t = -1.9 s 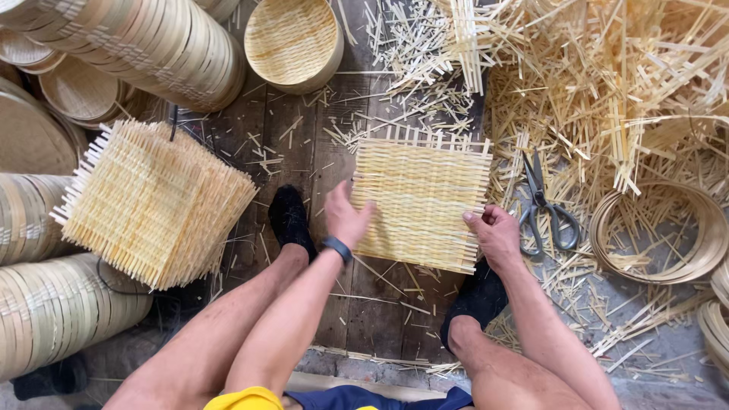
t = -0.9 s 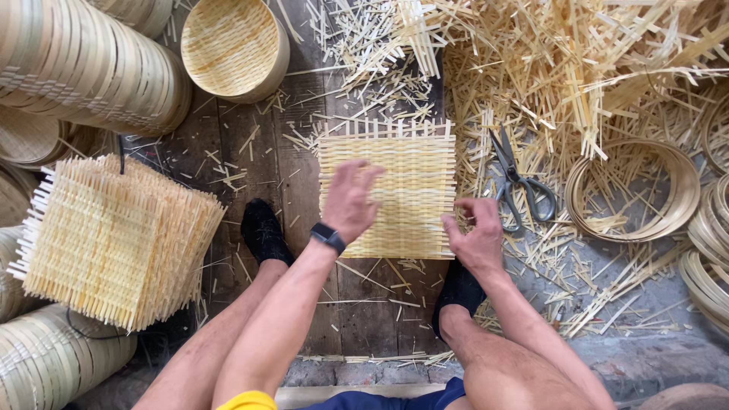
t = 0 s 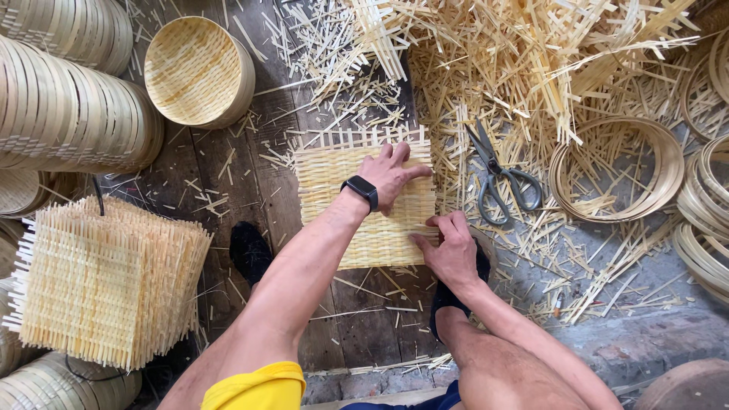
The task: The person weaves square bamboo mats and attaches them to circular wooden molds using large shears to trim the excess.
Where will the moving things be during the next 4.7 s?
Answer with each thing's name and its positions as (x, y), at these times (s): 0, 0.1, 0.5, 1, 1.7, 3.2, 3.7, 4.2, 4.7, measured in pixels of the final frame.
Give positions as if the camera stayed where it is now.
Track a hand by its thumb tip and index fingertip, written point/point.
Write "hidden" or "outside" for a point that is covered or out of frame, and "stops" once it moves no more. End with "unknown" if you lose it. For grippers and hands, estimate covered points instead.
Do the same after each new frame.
woven bamboo mat: (364, 202) (364, 200) (364, 202) (362, 217) (361, 227) (363, 226) (366, 202) stops
left hand: (384, 216)/(430, 171) (384, 215)/(430, 173) (386, 212)/(424, 174) (375, 217)/(364, 177) (329, 204)/(317, 178) (359, 194)/(332, 163) (329, 201)/(309, 192) (324, 215)/(311, 201) (380, 254)/(379, 256)
right hand: (413, 237)/(429, 225) (414, 237)/(429, 223) (414, 238)/(428, 225) (417, 228)/(442, 208) (420, 206)/(449, 172) (372, 193)/(352, 142) (424, 203)/(431, 196) (421, 197)/(424, 189) (422, 195)/(428, 190)

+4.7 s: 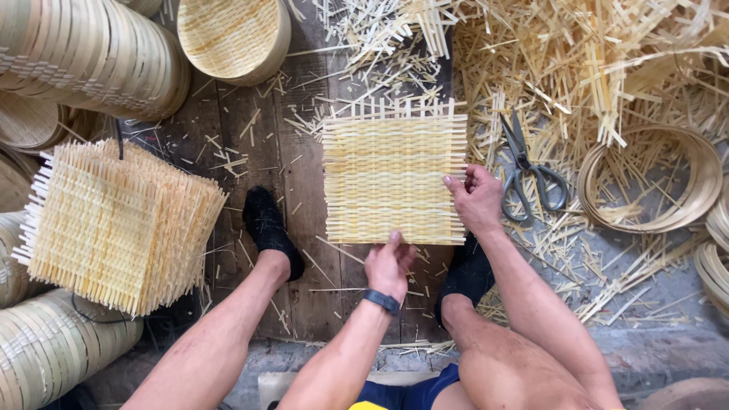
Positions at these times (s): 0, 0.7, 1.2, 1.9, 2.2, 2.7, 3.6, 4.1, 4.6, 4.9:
bamboo hoop: hidden hidden (668, 185) (687, 179) (700, 182) outside (529, 224) (456, 282) (421, 199) (399, 182)
left hand: (395, 234)/(393, 236) (390, 233)/(389, 228) (414, 251)/(408, 249) (439, 286)/(424, 269) (439, 289)/(427, 271) (457, 302)/(447, 286) (436, 184)/(448, 179) (395, 140)/(395, 208) (337, 147)/(368, 156) (317, 140)/(336, 149)
right hand: (446, 179)/(453, 175) (455, 177)/(469, 168) (648, 251)/(656, 231) (621, 201)/(636, 190) (625, 196)/(636, 200) (716, 182)/(716, 178) (491, 217)/(514, 181) (407, 219)/(408, 211) (440, 137)/(447, 129) (486, 128)/(460, 146)

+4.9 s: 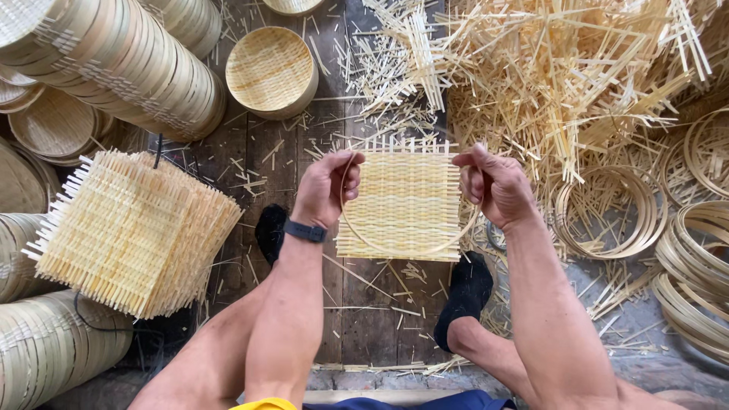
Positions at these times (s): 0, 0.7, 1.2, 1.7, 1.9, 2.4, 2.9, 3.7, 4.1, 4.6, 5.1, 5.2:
woven bamboo mat: (400, 203) (400, 203) (400, 203) (400, 203) (400, 203) (400, 203) (397, 201) (393, 194) (395, 184) (398, 183) (389, 195) (389, 197)
bamboo hoop: (409, 190) (401, 183) (399, 207) (396, 210) (396, 208) (397, 206) (397, 212) (396, 209) (400, 204) (399, 200) (390, 206) (390, 207)
left hand: (344, 151)/(358, 160) (334, 164)/(343, 162) (351, 206)/(346, 198) (351, 207)/(342, 201) (351, 207)/(341, 200) (350, 204)/(344, 200) (351, 208)/(346, 204) (350, 208)/(342, 198) (394, 161)/(392, 158) (390, 159)/(390, 157) (387, 156)/(381, 168) (386, 156)/(382, 166)
right hand: (480, 148)/(459, 163) (455, 179)/(456, 177) (444, 204)/(450, 196) (443, 206)/(449, 201) (443, 205)/(448, 200) (443, 204)/(448, 197) (444, 210)/(447, 204) (374, 265)/(374, 207) (377, 248)/(370, 209) (363, 244)/(367, 206) (396, 157)/(402, 171) (398, 156)/(405, 174)

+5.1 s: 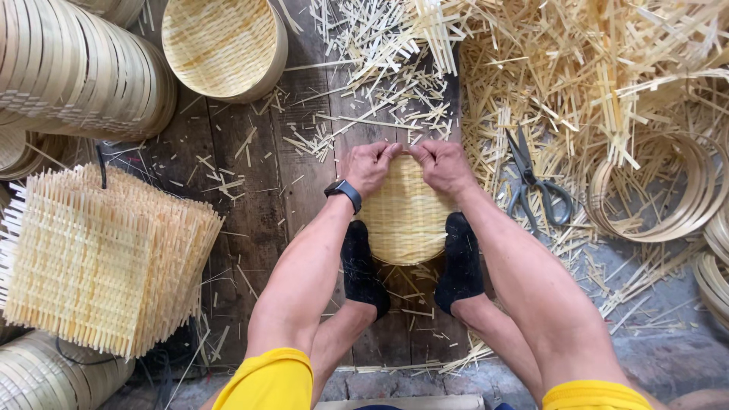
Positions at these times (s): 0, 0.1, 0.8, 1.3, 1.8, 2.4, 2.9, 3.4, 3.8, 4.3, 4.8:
woven bamboo mat: (406, 210) (405, 211) (408, 215) (440, 243) (421, 233) (424, 234) (426, 233) (428, 237) stops
bamboo hoop: (406, 210) (405, 211) (406, 212) (428, 232) (412, 227) (417, 230) (420, 231) stops
round wooden mold with handle: hidden hidden hidden (433, 223) (416, 222) (421, 226) (423, 229) (422, 230) stops
large metal shears: (530, 182) (530, 182) (530, 182) (530, 182) (528, 200) (500, 240) (500, 233) (476, 213) (478, 208) stops
left hand: (398, 147)/(391, 159) (397, 146)/(392, 156) (406, 163)/(385, 152) (403, 261)/(423, 252) (440, 232)/(386, 194) (439, 239)/(412, 193) (434, 256)/(432, 202) (441, 247)/(419, 200) (434, 259)/(429, 204) (452, 255)/(429, 205) (454, 251)/(427, 205)
right hand: (410, 151)/(418, 166) (412, 148)/(421, 168) (440, 149)/(444, 176) (603, 248)/(611, 246) (535, 237)/(554, 215) (481, 262)/(482, 265) (491, 249)/(510, 252) (499, 228)/(512, 223) (497, 217)/(515, 215) (511, 220)/(524, 216) (508, 216)/(523, 213)

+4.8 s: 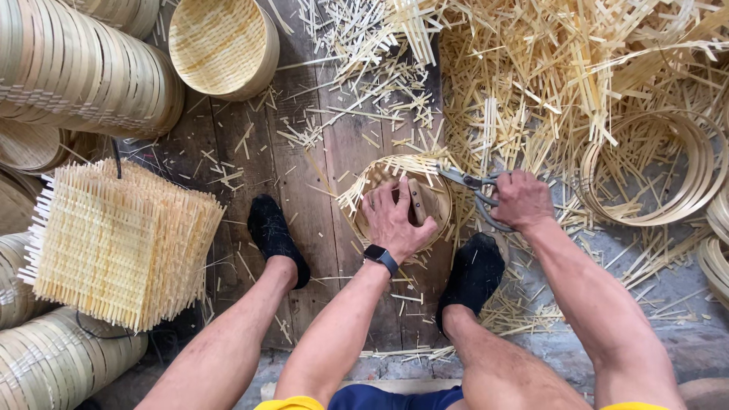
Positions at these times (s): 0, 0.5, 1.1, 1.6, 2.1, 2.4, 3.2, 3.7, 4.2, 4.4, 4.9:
large metal shears: (473, 183) (474, 182) (456, 178) (456, 180) (457, 186) (464, 184) (468, 191) (476, 189) (467, 189) (455, 187) (455, 187)
left hand: (430, 221)/(403, 176) (425, 234)/(418, 187) (425, 231)/(394, 180) (428, 236)/(414, 183) (410, 247)/(422, 193) (430, 209)/(391, 172) (429, 211)/(392, 170) (427, 216)/(397, 172) (425, 230)/(415, 181) (425, 234)/(420, 187) (414, 246)/(428, 204)
right hand: (493, 190)/(508, 187) (492, 193)/(511, 183) (470, 200)/(495, 175) (470, 196)/(494, 178) (472, 199)/(494, 188) (475, 207)/(499, 185) (469, 208)/(498, 193) (481, 200)/(504, 192) (484, 205)/(507, 192) (467, 203)/(494, 183) (477, 205)/(500, 197)

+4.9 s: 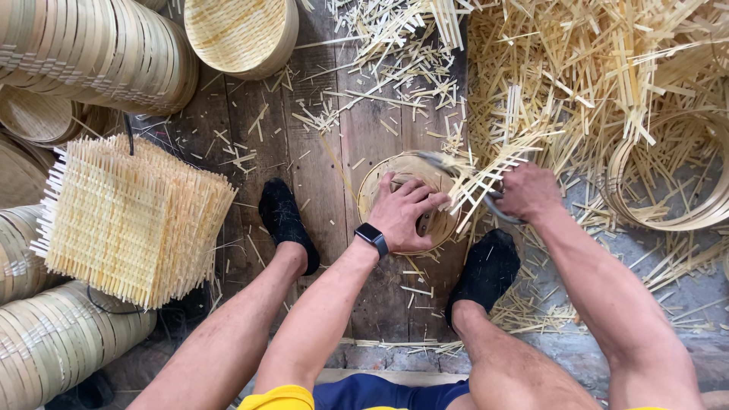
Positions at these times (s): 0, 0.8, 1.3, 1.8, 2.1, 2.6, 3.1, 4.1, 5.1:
woven bamboo mat: (409, 203) (408, 204) (418, 208) (420, 215) (413, 212) (413, 212) (408, 211) (400, 207) (362, 180)
bamboo hoop: (409, 203) (408, 204) (418, 208) (420, 215) (413, 212) (413, 212) (408, 211) (400, 207) (362, 180)
round wooden mold with handle: (410, 204) (405, 207) (419, 216) (419, 223) (412, 215) (411, 209) (406, 210) (405, 204) (518, 163)
large metal shears: (473, 180) (549, 155) stops
left hand: (429, 238)/(446, 196) (357, 189)/(351, 187) (385, 184)/(385, 173) (389, 181)/(389, 170) (376, 180)/(376, 174) (375, 180)/(375, 176) (375, 236)/(384, 234) (371, 232)/(369, 213) (308, 193)/(326, 186)
right hand: (494, 200)/(519, 193) (526, 203)/(541, 209) (448, 184)/(452, 164) (446, 183)/(449, 175) (460, 202)/(462, 199) (459, 198)/(460, 198) (461, 208)/(459, 208) (440, 246)/(472, 190) (531, 189)/(549, 150)

